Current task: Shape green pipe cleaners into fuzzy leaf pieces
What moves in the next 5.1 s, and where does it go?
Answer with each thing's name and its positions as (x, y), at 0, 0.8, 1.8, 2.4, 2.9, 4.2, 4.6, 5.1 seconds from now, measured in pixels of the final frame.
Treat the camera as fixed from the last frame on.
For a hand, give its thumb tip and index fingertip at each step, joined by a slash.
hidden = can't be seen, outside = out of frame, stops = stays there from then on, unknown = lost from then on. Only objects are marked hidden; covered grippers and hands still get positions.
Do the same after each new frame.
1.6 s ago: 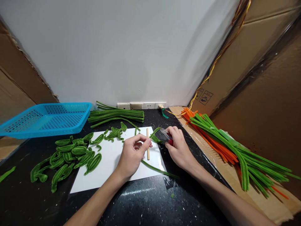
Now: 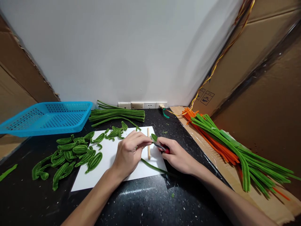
red-handled wire cutters: (163, 148) (169, 142) (169, 140) (170, 142) (173, 138) (173, 138) (160, 144) (155, 147)
small green pipe cleaner leaf piece: (151, 141) (156, 142) (153, 146) (151, 145) (155, 139) (155, 137) (137, 128) (138, 129)
left hand: (147, 141)/(153, 145) (154, 143)/(156, 147) (161, 143)/(158, 153) (156, 139)/(153, 151) (153, 135)/(151, 145) (150, 136)/(147, 151) (138, 128)/(134, 144) (140, 128)/(135, 143)
right hand: (165, 154)/(164, 152) (158, 141)/(160, 143) (160, 144)/(163, 153) (158, 142)/(160, 150) (162, 135)/(165, 142) (161, 136)/(163, 141) (161, 149)/(156, 142) (153, 151)/(151, 146)

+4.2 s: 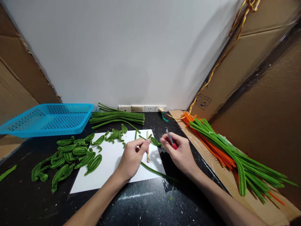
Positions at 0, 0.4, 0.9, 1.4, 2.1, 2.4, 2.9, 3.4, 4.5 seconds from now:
red-handled wire cutters: (172, 141) (159, 148) (154, 150) (154, 151) (157, 154) (155, 151) (154, 151) (160, 144) (160, 148)
small green pipe cleaner leaf piece: (154, 140) (137, 132) (138, 132) (139, 133) (138, 132) (138, 132) (145, 136) (152, 140) (142, 137)
left hand: (150, 139)/(147, 154) (138, 131)/(133, 146) (140, 131)/(135, 146) (139, 133)/(134, 147) (139, 132)/(132, 146) (138, 132)/(132, 146) (148, 136)/(150, 142) (154, 141)/(152, 148) (148, 136)/(146, 142)
right hand: (160, 139)/(161, 144) (160, 152)/(155, 145) (153, 154)/(150, 149) (152, 154)/(149, 151) (159, 156)/(152, 154) (157, 144)/(154, 143) (157, 143)/(154, 143) (161, 139)/(159, 138) (154, 154)/(149, 143)

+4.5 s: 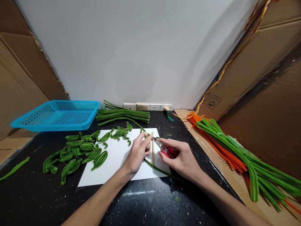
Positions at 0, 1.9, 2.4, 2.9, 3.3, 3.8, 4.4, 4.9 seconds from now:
red-handled wire cutters: (166, 148) (166, 151) (164, 150) (165, 150) (168, 151) (177, 146) stops
small green pipe cleaner leaf piece: (148, 135) (141, 136) (142, 136) (144, 137) (145, 137) (151, 147) (155, 140) (155, 142)
right hand: (160, 153)/(155, 142) (163, 152)/(156, 149) (163, 152)/(156, 149) (162, 153)/(156, 149) (161, 153)/(158, 139) (157, 156)/(149, 156) (161, 151)/(154, 151) (162, 150)/(157, 149)

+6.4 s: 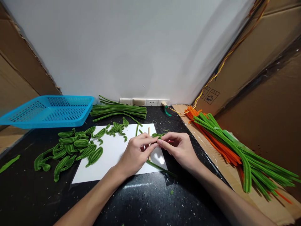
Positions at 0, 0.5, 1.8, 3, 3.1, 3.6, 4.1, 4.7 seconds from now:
left hand: (157, 144)/(163, 140) (155, 144)/(161, 143) (161, 144)/(160, 147) (156, 146)/(157, 152) (156, 146)/(158, 151) (157, 145)/(158, 152) (160, 143)/(160, 144) (156, 137)/(155, 142)
right hand: (156, 142)/(158, 145) (157, 140)/(157, 144) (161, 138)/(165, 144) (161, 138)/(165, 145) (161, 138)/(165, 145) (161, 138)/(165, 145) (162, 137)/(163, 142) (158, 138)/(158, 141)

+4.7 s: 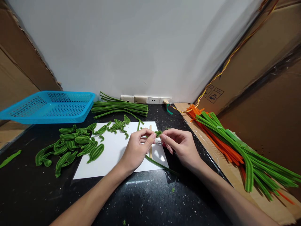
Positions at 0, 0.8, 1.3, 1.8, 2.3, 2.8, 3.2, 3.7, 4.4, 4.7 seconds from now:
left hand: (159, 134)/(157, 140) (160, 136)/(159, 140) (156, 137)/(158, 142) (156, 141)/(158, 144) (157, 142)/(159, 145) (158, 139)/(159, 142) (158, 139)/(158, 142) (158, 140)/(160, 144) (158, 141)/(159, 145) (161, 142)/(161, 143)
right hand: (161, 136)/(160, 139) (158, 139)/(161, 139) (157, 140)/(158, 139) (158, 142)/(156, 139) (158, 143)/(160, 140) (157, 141)/(163, 138) stops

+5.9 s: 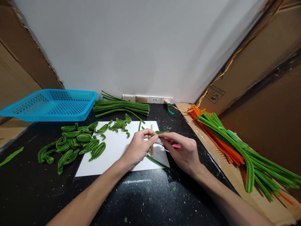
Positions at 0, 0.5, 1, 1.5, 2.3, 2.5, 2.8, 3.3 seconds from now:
small green pipe cleaner leaf piece: (158, 134) (158, 134) (159, 134) (158, 137) (159, 134) (159, 135) (159, 138) (161, 140)
left hand: (162, 135)/(158, 137) (165, 136)/(158, 139) (163, 136)/(160, 139) (161, 138)/(161, 140) (160, 137)/(159, 139) (162, 137)/(158, 139) (165, 139)/(158, 142) (163, 140)/(160, 144)
right hand: (163, 140)/(159, 138) (164, 139)/(159, 139) (164, 138)/(160, 139) (161, 138)/(160, 141) (163, 137)/(161, 134) (165, 140)/(160, 137) (165, 142)/(159, 139) (163, 139)/(162, 145)

